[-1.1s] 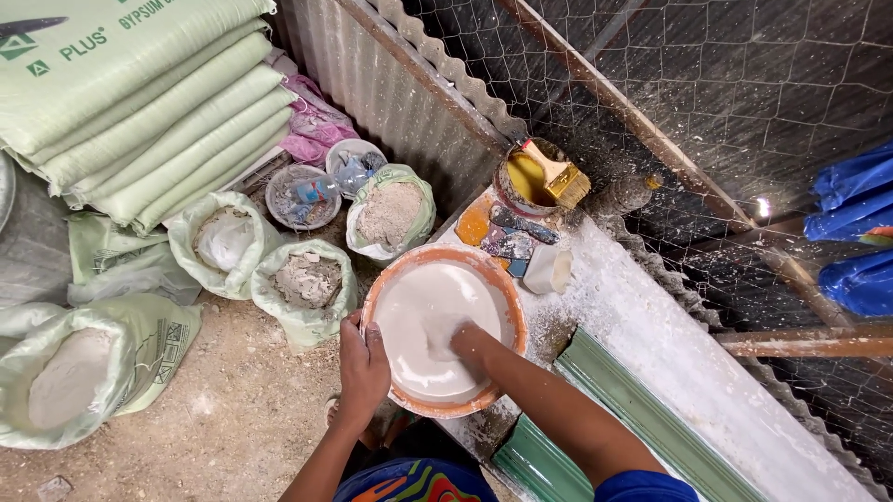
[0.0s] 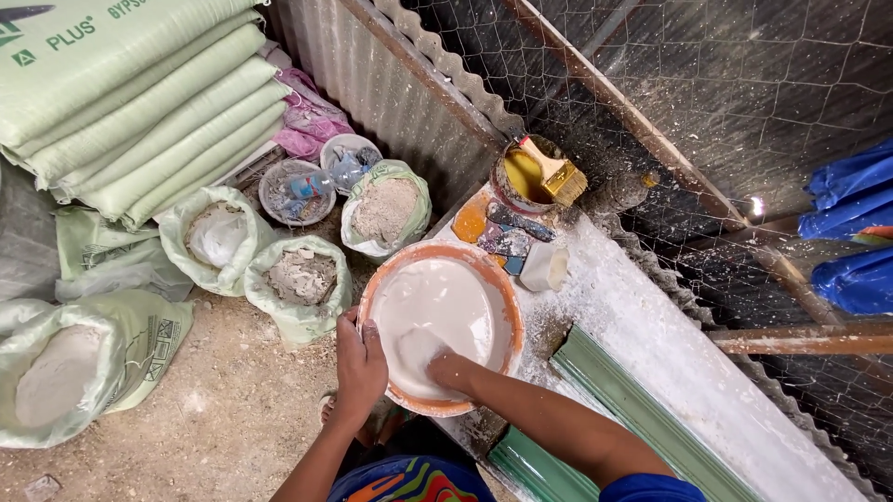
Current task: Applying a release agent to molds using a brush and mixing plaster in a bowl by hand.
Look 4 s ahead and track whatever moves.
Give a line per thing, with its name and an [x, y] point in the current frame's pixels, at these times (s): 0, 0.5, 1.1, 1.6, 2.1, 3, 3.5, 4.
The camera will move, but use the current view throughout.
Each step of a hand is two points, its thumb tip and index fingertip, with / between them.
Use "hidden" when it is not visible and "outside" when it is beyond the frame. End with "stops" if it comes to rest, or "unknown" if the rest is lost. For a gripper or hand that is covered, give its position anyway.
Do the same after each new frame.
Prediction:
left hand: [367, 321]/[363, 312] [363, 320]/[358, 309] [364, 323]/[358, 311] [369, 316]/[364, 305] [366, 317]/[362, 307] [368, 318]/[364, 307] [398, 287]/[382, 264] [537, 246]/[541, 227]
right hand: [412, 345]/[398, 341] [445, 352]/[434, 322] [426, 319]/[434, 322] [416, 367]/[411, 357] [435, 354]/[431, 332] [418, 285]/[428, 296] [444, 323]/[444, 316] [634, 438]/[627, 454]

